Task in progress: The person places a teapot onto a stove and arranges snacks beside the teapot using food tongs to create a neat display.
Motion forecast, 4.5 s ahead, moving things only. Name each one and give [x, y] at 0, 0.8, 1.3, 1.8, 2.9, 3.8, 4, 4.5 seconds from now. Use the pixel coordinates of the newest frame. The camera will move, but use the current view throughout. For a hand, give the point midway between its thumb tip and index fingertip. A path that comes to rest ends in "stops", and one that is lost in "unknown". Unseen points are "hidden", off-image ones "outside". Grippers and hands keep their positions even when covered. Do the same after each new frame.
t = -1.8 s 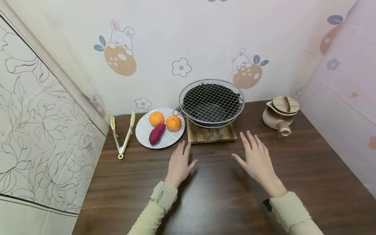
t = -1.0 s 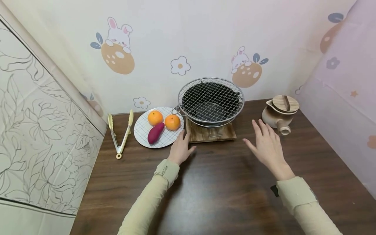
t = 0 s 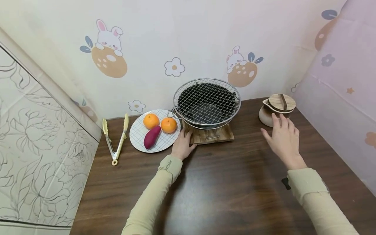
right hand: [275, 121] [283, 118] [286, 116] [286, 116] [290, 118] [288, 127] [292, 127] [294, 127]

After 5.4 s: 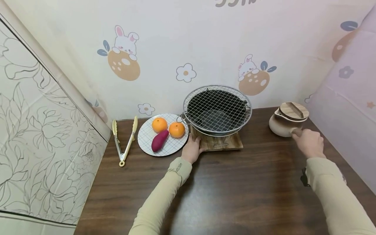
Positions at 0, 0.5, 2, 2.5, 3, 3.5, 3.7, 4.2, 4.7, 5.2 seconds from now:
ceramic teapot with wooden lid: [288, 120] [285, 111] [260, 80] [243, 81] [231, 83] [226, 86] stops
right hand: [305, 136] [301, 123] [284, 91] [267, 92] [255, 93] [251, 96] [251, 96] [251, 96] [251, 93] [249, 90]

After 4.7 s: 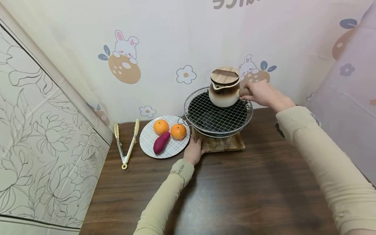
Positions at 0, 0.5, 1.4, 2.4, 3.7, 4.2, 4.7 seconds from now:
right hand: [250, 94] [249, 90] [252, 84] [278, 96] [253, 129] [245, 135] [239, 139]

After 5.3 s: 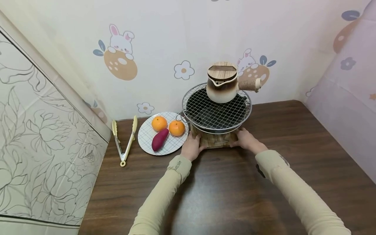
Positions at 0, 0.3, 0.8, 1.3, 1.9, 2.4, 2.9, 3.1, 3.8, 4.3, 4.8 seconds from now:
left hand: [209, 141] [204, 140] [180, 136] [151, 136] [133, 142] [130, 142] [129, 143] [128, 145] [126, 145] [122, 145] [120, 145]

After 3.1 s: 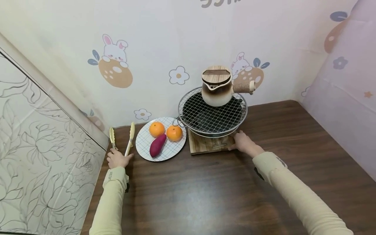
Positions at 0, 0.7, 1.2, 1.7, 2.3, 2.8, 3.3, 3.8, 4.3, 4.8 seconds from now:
yellow-tipped food tongs: [121, 146] [121, 146] [117, 148] [116, 147] [124, 149] [135, 155] [142, 158] [146, 162] stops
left hand: [126, 152] [123, 151] [119, 152] [117, 152] [124, 154] [134, 158] [142, 163] [146, 165] stops

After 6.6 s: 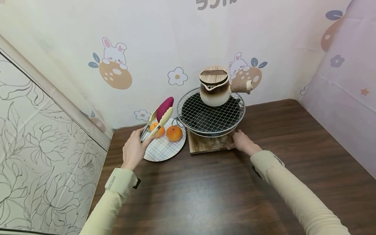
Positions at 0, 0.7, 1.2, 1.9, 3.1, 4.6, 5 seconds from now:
yellow-tipped food tongs: [150, 127] [159, 120] [164, 117] [169, 115] [170, 112] [141, 124] [140, 130]
purple sweet potato: [164, 108] [174, 101] [179, 98] [184, 100] [187, 100] stops
left hand: [154, 133] [163, 124] [168, 120] [172, 117] [172, 116] [142, 128] [142, 134]

